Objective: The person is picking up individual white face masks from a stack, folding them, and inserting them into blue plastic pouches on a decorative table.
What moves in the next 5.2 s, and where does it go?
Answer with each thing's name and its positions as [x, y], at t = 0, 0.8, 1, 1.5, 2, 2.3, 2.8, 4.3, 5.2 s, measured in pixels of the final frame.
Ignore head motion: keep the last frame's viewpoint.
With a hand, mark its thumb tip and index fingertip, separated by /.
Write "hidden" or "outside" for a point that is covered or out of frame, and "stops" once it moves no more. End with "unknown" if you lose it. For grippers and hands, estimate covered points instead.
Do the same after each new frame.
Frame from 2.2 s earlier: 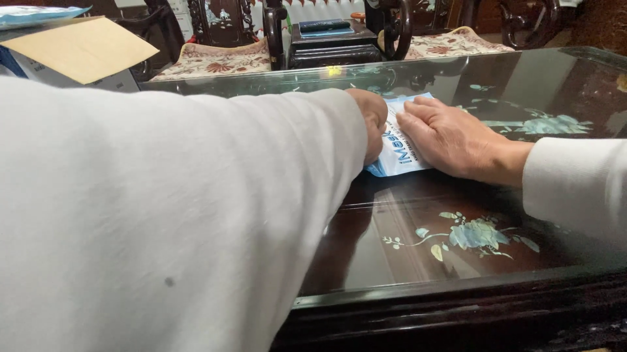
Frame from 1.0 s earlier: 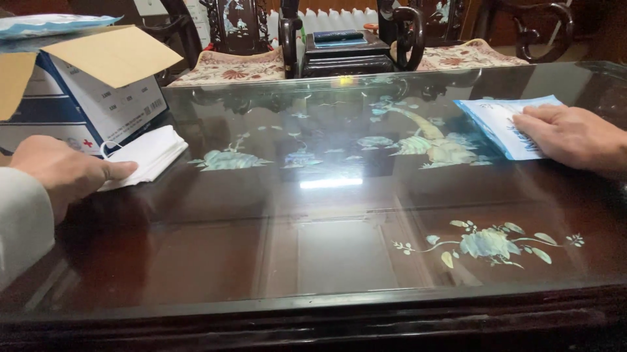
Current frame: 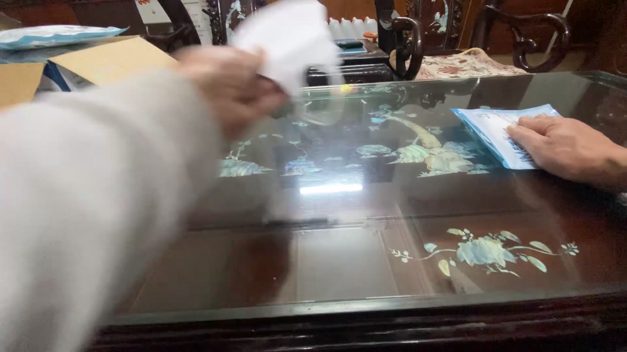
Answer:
blue and white iMask pouch: [514, 136] [508, 145] [508, 145] [508, 145] [508, 145] [508, 145] [508, 145] [508, 145] [435, 131]
white face mask: [286, 43] [347, 110] [349, 110] [359, 118] [359, 118] [359, 117] [353, 107] [363, 133] [405, 121]
left hand: [261, 55]/[260, 59] [319, 136]/[332, 126] [322, 130]/[338, 124] [350, 132]/[350, 137] [349, 133]/[350, 137] [350, 133]/[350, 137] [352, 136]/[354, 141] [346, 137]/[351, 127] [393, 120]/[398, 120]
right hand: [510, 128]/[509, 143] [479, 79]/[488, 80] [398, 87]/[403, 99] [364, 126]/[368, 128] [365, 125]/[370, 127] [366, 127]/[370, 127] [367, 132]/[368, 129] [471, 93]/[471, 87] [449, 111]/[452, 122]

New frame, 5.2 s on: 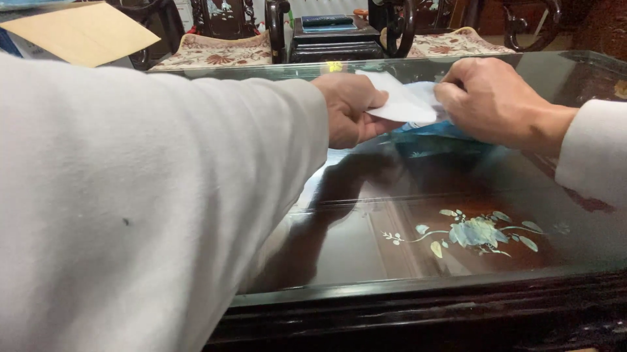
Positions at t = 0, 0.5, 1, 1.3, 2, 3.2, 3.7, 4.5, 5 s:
blue and white iMask pouch: [431, 108] [386, 108] [401, 127] [403, 127] [405, 129] [489, 111] [496, 113] stops
white face mask: [397, 100] [375, 113] [358, 130] [361, 133] hidden hidden hidden hidden hidden
white face mask: hidden hidden hidden hidden hidden [133, 125] [123, 142] [161, 65] [337, 87]
left hand: [384, 98]/[389, 99] [370, 125]/[352, 122] [385, 102]/[364, 111] [374, 130]/[372, 113] [357, 138]/[359, 131] [278, 111]/[282, 117] [117, 154]/[61, 164] [129, 62]/[123, 79] [308, 105]/[320, 96]
right hand: [443, 88]/[445, 100] [390, 101]/[394, 119] [395, 101]/[398, 127] [396, 100]/[395, 123] [391, 107]/[390, 93] [490, 109]/[501, 126] [492, 105]/[492, 124] [494, 106]/[490, 112] [493, 109]/[494, 103]

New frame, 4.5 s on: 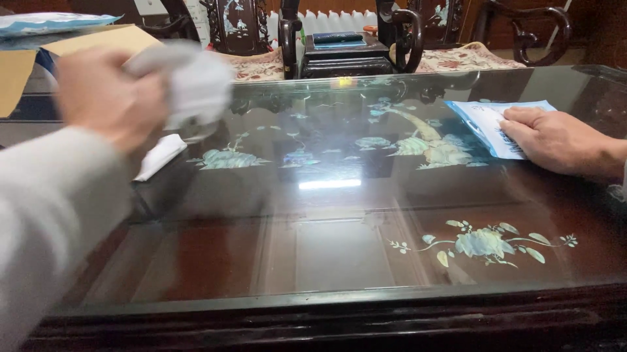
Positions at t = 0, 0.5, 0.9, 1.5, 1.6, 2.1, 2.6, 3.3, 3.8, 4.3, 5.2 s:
blue and white iMask pouch: [505, 128] [505, 127] [501, 128] [501, 128] [501, 128] [501, 128] [501, 128] [501, 128] [501, 128] [501, 128] [437, 117]
white face mask: [188, 86] [348, 104] [343, 108] [358, 106] [366, 108] [363, 111] [365, 109] [359, 103] [361, 119] [366, 127] [413, 125]
left hand: [160, 83]/[154, 98] [320, 121]/[332, 112] [318, 136]/[332, 122] [340, 116]/[344, 128] [352, 115]/[350, 130] [360, 126]/[353, 133] [360, 122]/[355, 129] [358, 127]/[354, 133] [325, 109]/[347, 125] [351, 130]/[355, 124] [399, 125]/[398, 124]
right hand: [503, 122]/[499, 128] [501, 125]/[502, 119] [494, 113]/[500, 105] [372, 123]/[373, 127] [376, 123]/[375, 126] [378, 125]/[377, 127] [379, 127]/[374, 128] [380, 125]/[375, 126] [378, 124]/[373, 125] [470, 101]/[472, 92] [446, 112]/[443, 124]

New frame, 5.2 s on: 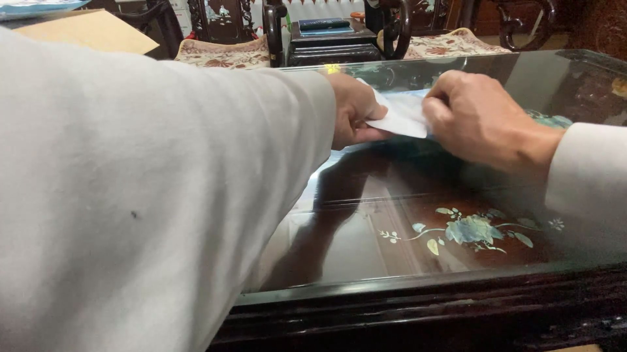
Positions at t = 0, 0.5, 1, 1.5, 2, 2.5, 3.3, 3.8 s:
blue and white iMask pouch: [423, 106] [395, 113] [397, 132] [399, 132] [399, 132] [402, 130] [521, 114] [516, 112]
white face mask: [400, 113] [374, 118] [356, 138] hidden hidden hidden hidden hidden
left hand: [386, 114]/[384, 113] [367, 140]/[346, 128] [379, 102]/[364, 111] [368, 144]/[362, 127] [348, 145]/[350, 133] [330, 156]/[334, 142] [208, 131]/[215, 144] [112, 169]/[59, 174]
right hand: [433, 99]/[430, 112] [399, 109]/[387, 125] [402, 97]/[405, 103] [404, 104]/[401, 128] [391, 115]/[396, 125] [401, 120]/[401, 121] [529, 105]/[528, 126] [526, 104]/[525, 128]

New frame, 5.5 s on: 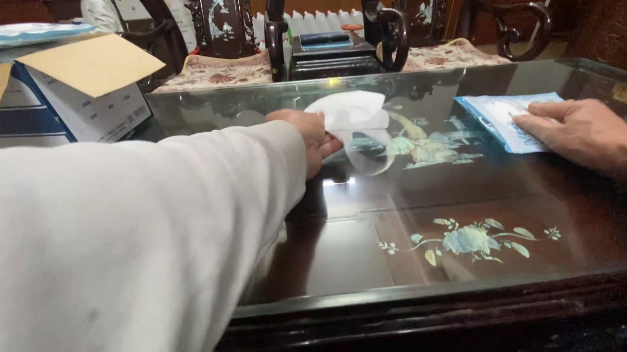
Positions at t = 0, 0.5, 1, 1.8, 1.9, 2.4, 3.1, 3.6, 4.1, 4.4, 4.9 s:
blue and white iMask pouch: [513, 122] hidden hidden [508, 102] [508, 102] [504, 123] [418, 123] [384, 160] [400, 153] [401, 153] [465, 131]
white face mask: [349, 110] [344, 105] [350, 106] [354, 134] [360, 141] [361, 139] [400, 133] [368, 142] hidden hidden hidden
left hand: [329, 122]/[307, 133] [316, 118]/[320, 120] [341, 131]/[343, 138] [303, 97]/[335, 127] [340, 115]/[342, 131] [346, 133]/[344, 132] [384, 127]/[385, 125] [353, 103]/[371, 112] [366, 166]/[364, 149] [344, 162]/[342, 141] [118, 191]/[63, 192]
right hand: [514, 122]/[528, 116] [369, 94]/[361, 116] [357, 133]/[361, 132] [368, 129]/[374, 126] [365, 130]/[375, 125] [477, 125]/[503, 118] [423, 109]/[422, 127] [374, 123]/[389, 158] [399, 127]/[404, 157] [383, 139]/[369, 130] [467, 124]/[492, 141]

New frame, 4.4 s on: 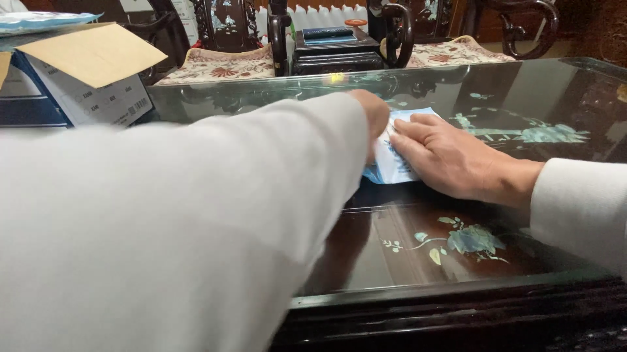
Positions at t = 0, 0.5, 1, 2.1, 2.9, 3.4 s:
blue and white iMask pouch: [404, 146] [468, 125] [495, 120] stops
white face mask: hidden [132, 164] [278, 53] [360, 97] [365, 128] [380, 135]
left hand: [345, 156]/[344, 135] [119, 182]/[63, 183] [244, 73]/[248, 76] [342, 134]/[352, 139] [322, 105]/[349, 121] [355, 135]/[349, 124]
right hand: [385, 132]/[372, 124] [470, 119]/[495, 137] [441, 49]/[430, 65] [378, 115]/[369, 123] [378, 117]/[384, 125] [455, 107]/[477, 98]

